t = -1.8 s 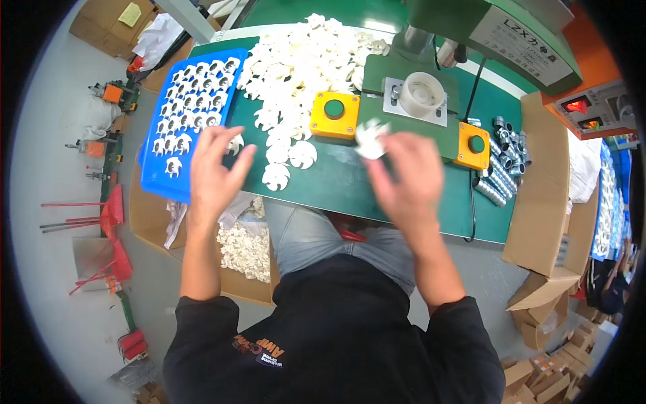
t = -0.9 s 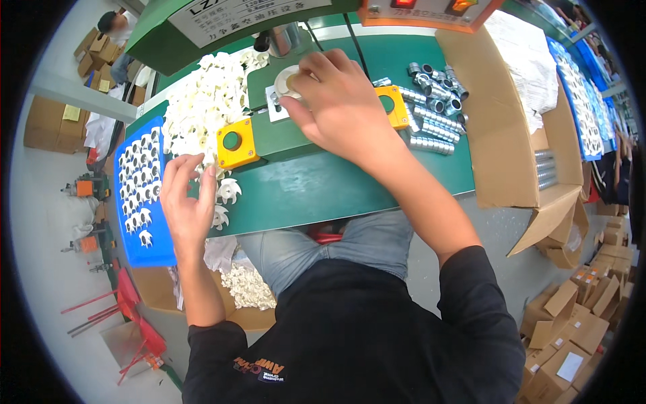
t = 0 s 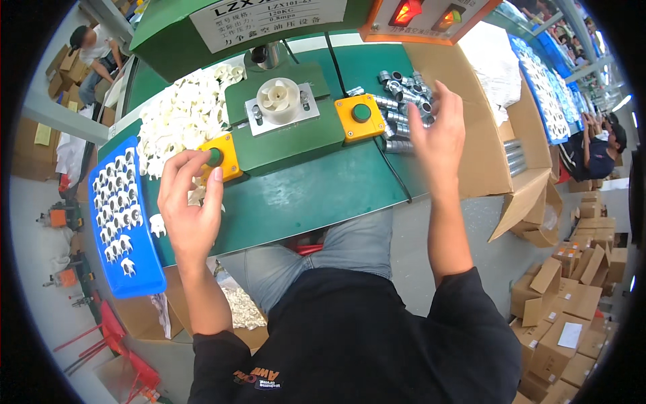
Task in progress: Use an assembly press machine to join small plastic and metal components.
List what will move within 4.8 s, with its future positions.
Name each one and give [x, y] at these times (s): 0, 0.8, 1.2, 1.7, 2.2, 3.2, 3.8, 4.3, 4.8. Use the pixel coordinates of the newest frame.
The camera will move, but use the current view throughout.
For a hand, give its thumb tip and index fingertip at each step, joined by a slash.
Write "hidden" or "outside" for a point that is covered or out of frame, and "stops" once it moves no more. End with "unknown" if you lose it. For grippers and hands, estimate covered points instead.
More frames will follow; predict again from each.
white plastic impeller: [278, 96] [278, 96] [278, 96] [278, 96] [278, 96] [278, 96] [278, 96] [249, 111] [138, 218]
stack of metal rings: hidden [398, 88] [288, 70] [297, 54] [308, 196] [313, 192] [345, 131] [287, 70] [290, 56]
left hand: [215, 171]/[207, 154] [230, 167]/[222, 151] [231, 177]/[221, 161] [236, 174]/[225, 158] [231, 179]/[221, 162] [229, 179]/[217, 153] [278, 100]/[244, 71] [263, 122]/[240, 102] [151, 224]/[130, 215]
right hand: [411, 107]/[433, 83] [395, 102]/[404, 70] [285, 90]/[292, 61] [286, 60]/[300, 37] [314, 205]/[301, 186] [327, 195]/[330, 162] [333, 151]/[345, 131] [284, 92]/[297, 68] [280, 63]/[291, 48]

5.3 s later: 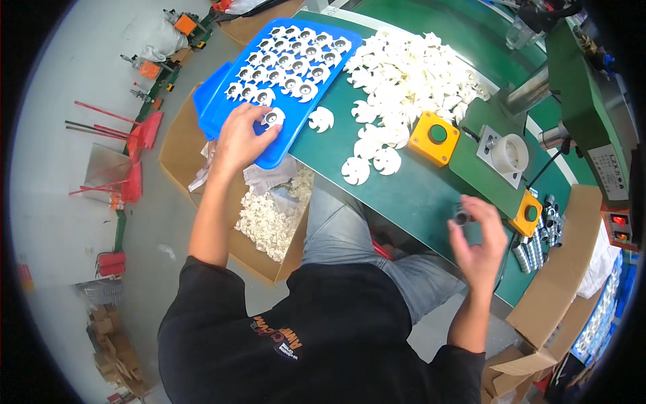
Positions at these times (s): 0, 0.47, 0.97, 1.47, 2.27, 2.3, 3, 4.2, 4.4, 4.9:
white plastic impeller: [273, 118] [307, 92] [310, 94] [314, 98] stops
white plastic impeller: [321, 119] [321, 119] [324, 119] [523, 157] [515, 153] [515, 153] [515, 153] [531, 133] [515, 135] [299, 51]
stack of metal rings: [461, 217] [446, 222] [446, 222] [446, 222] [446, 222] [446, 222] [446, 222] [533, 204] [538, 160] [538, 130]
left hand: [278, 129]/[268, 113] [310, 103]/[308, 87] [322, 127]/[327, 109] [511, 162]/[522, 150] [460, 148]/[470, 135] [446, 142]/[453, 130] [429, 160]/[445, 134] [529, 150]/[519, 116] [514, 151]/[507, 122] [309, 58]/[294, 38]
right hand: [454, 223]/[466, 207] [441, 234]/[456, 211] [507, 223]/[523, 212] [506, 215]/[524, 206] [508, 222]/[530, 215] [508, 222]/[530, 215] [515, 222]/[531, 215] [518, 201]/[533, 198] [525, 159]/[537, 157] [529, 129]/[541, 120]

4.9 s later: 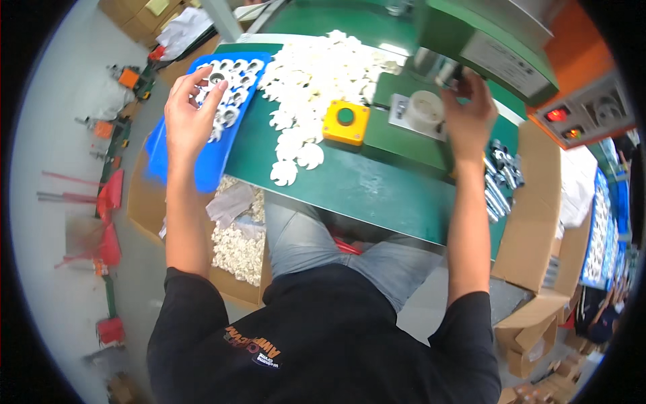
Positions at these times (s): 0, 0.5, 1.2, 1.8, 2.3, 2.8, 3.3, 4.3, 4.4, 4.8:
white plastic impeller: [215, 81] [220, 145] [225, 136] [228, 129] stops
white plastic impeller: [289, 150] [289, 150] [289, 150] [289, 150] [289, 150] [289, 150] [393, 112] [434, 107] stops
stack of metal rings: [454, 81] [416, 159] [370, 203] stops
left hand: [225, 84]/[211, 71] [224, 150]/[216, 138] [225, 144]/[219, 135] [213, 136]/[220, 121] [213, 138]/[220, 125] [282, 151]/[278, 146] [378, 119]/[375, 114] [424, 128]/[428, 123] [423, 125]/[428, 117] [426, 113]/[433, 101]
right hand: [446, 84]/[456, 71] [407, 168]/[421, 150] [372, 214]/[371, 197] [372, 217]/[372, 198] [374, 218]/[376, 196] [375, 218]/[380, 197] [393, 223]/[402, 204] [406, 226]/[416, 210] [405, 225]/[414, 209] [397, 224]/[407, 207]

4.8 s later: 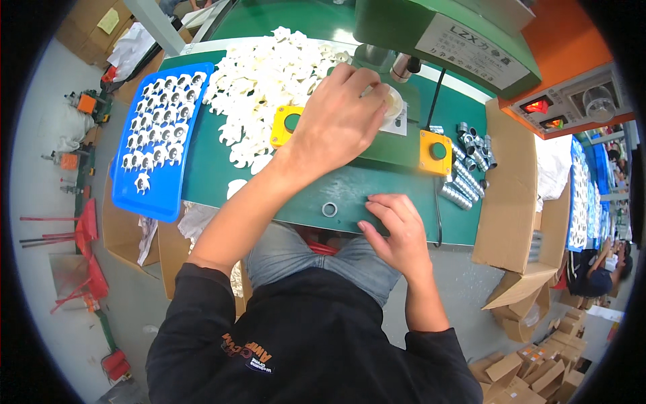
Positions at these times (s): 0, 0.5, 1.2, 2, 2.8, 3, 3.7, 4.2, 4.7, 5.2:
white plastic impeller: [389, 102] [388, 102] [382, 105] [382, 105] [141, 90] [118, 159] [126, 182] [125, 172] stops
white plastic impeller: hidden hidden hidden hidden hidden hidden hidden hidden [255, 147] [391, 102]
stack of metal rings: [329, 209] [329, 209] [329, 209] [331, 211] [410, 72] [415, 69] [380, 139] [353, 191] [346, 192] [346, 192]
left hand: [378, 107]/[384, 92] [380, 102]/[385, 88] [303, 143]/[308, 123] [388, 112]/[368, 67] [145, 94]/[133, 85] [122, 164]/[108, 156] [146, 186]/[133, 179] [145, 170]/[129, 165] [249, 157]/[243, 144] [376, 112]/[383, 103]
right hand: [363, 225]/[371, 207] [363, 226]/[371, 209] [419, 173]/[443, 155] [329, 221]/[336, 204] [390, 77]/[410, 74] [408, 70]/[426, 68] [434, 117]/[446, 108] [353, 202]/[357, 177] [360, 204]/[363, 188] [418, 186]/[427, 173]

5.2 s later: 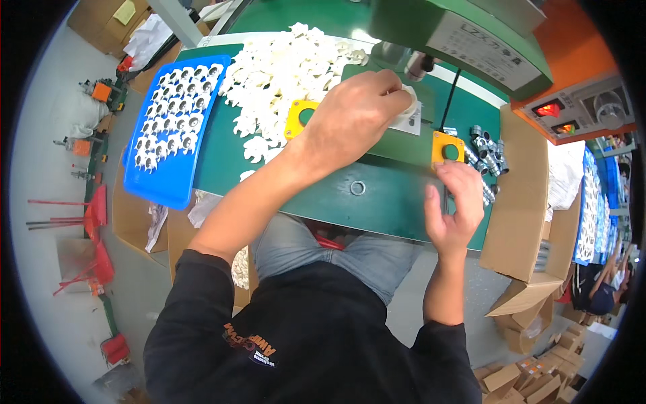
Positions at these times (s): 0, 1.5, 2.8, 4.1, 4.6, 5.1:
white plastic impeller: [406, 100] [405, 104] [396, 101] [386, 79] [168, 154] [168, 163]
stack of metal rings: [357, 188] [357, 188] [357, 188] [424, 97] [436, 67] hidden
left hand: [391, 109]/[398, 100] [403, 98]/[406, 91] [318, 137]/[322, 123] [393, 94]/[382, 60] [179, 156]/[161, 146] [176, 164]/[160, 152]
right hand: [430, 185]/[439, 173] [421, 184]/[431, 173] [434, 169]/[454, 156] [416, 107]/[447, 80] [430, 78]/[462, 58] [461, 135]/[470, 118]

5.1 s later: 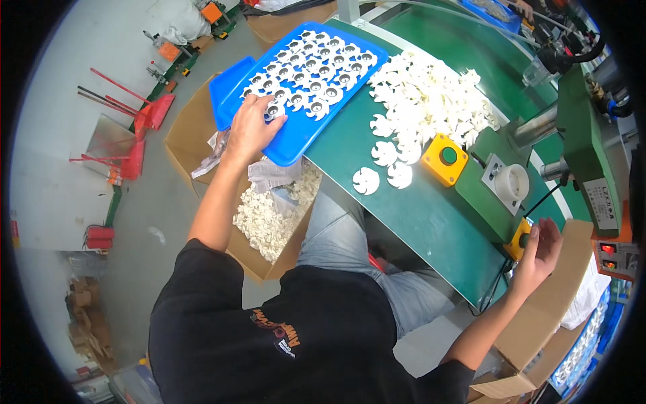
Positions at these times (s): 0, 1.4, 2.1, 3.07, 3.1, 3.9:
white plastic impeller: hidden hidden [471, 82] [509, 176] stops
left hand: [282, 117]/[270, 97] [438, 74]/[430, 57] [470, 76]/[468, 74] [511, 175]/[502, 162] [510, 175]/[500, 162] [442, 172]/[451, 165]
right hand: [535, 229]/[547, 219] [502, 267]/[513, 262] [476, 297]/[487, 296] [460, 295]/[473, 293] [459, 295]/[472, 292] [504, 246]/[522, 241]

